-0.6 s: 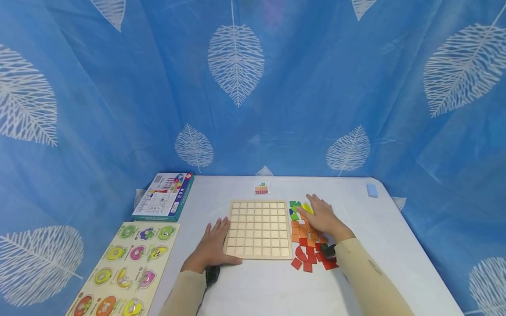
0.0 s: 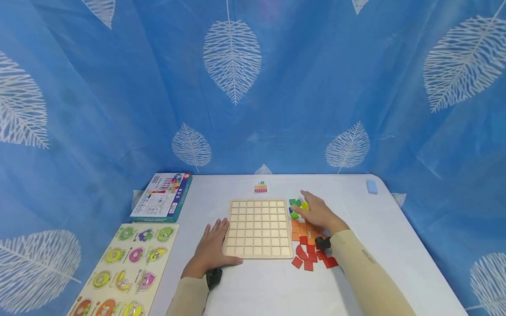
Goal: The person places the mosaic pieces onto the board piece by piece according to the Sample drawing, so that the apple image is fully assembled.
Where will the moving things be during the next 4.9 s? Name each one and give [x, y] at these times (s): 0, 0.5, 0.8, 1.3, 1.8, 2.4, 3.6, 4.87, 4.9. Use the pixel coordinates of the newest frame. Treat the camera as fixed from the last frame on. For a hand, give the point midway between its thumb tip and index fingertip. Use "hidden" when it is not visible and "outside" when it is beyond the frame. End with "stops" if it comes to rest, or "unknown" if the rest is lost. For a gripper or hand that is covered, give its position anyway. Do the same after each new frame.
dark green quarter-circle tile: [292, 202] [292, 202] [292, 202] [292, 202] [291, 202] [291, 203] [293, 201] [277, 198] [276, 198]
right hand: [299, 200] [301, 201] [299, 201] [299, 203] [292, 202] [291, 203] [293, 200] [279, 196] [278, 196]

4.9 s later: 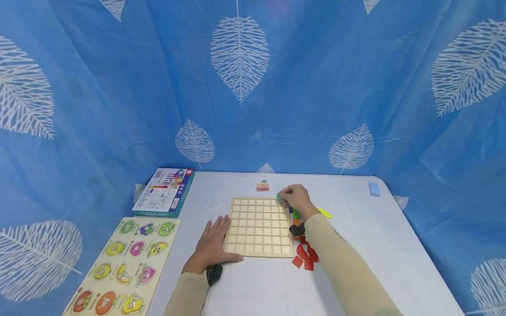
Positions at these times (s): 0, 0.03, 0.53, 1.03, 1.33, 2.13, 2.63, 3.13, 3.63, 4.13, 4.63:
dark green quarter-circle tile: [279, 197] [278, 198] [266, 200] [261, 201] stops
right hand: [282, 195] [281, 196] [269, 198] [265, 199] [265, 200] [263, 201] [261, 203] [258, 203] [259, 203] [266, 201] [287, 195]

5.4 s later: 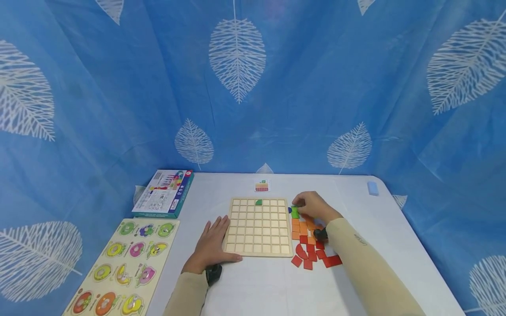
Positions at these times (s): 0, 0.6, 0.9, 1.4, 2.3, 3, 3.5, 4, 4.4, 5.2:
light green square tile: [295, 209] [295, 209] [295, 209] [294, 207] [281, 204] [271, 205] [265, 203] stops
right hand: [297, 208] [297, 210] [296, 210] [296, 208] [283, 204] [273, 205] stops

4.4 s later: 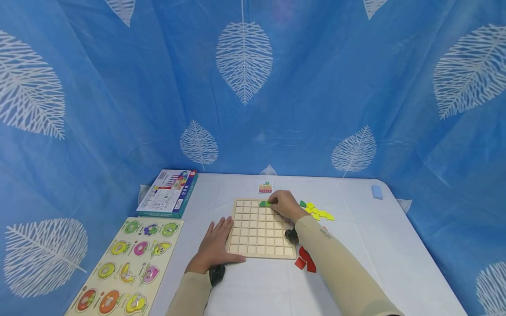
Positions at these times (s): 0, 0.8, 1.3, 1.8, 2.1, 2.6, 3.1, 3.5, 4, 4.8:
right hand: [271, 206] [273, 205] [280, 201] [303, 193] [305, 198] [301, 213] [299, 220] stops

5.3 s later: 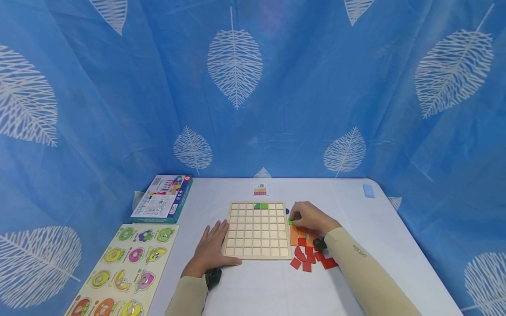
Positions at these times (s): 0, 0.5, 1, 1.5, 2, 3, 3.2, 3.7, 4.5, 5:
light green square tile: [291, 221] [291, 221] [291, 219] [282, 217] [267, 214] [256, 211] stops
right hand: [293, 224] [293, 223] [292, 221] [285, 217] [268, 216] [259, 213] [270, 207] [299, 207] stops

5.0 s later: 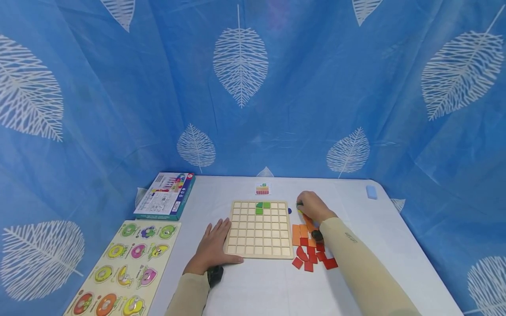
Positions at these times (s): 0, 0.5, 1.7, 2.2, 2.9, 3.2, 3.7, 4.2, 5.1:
dark green quarter-circle tile: [299, 205] [296, 204] [282, 208] [268, 211] stops
right hand: [299, 207] [297, 208] [282, 211] [271, 215] [266, 213] [266, 213] [271, 209] [291, 206] [292, 214]

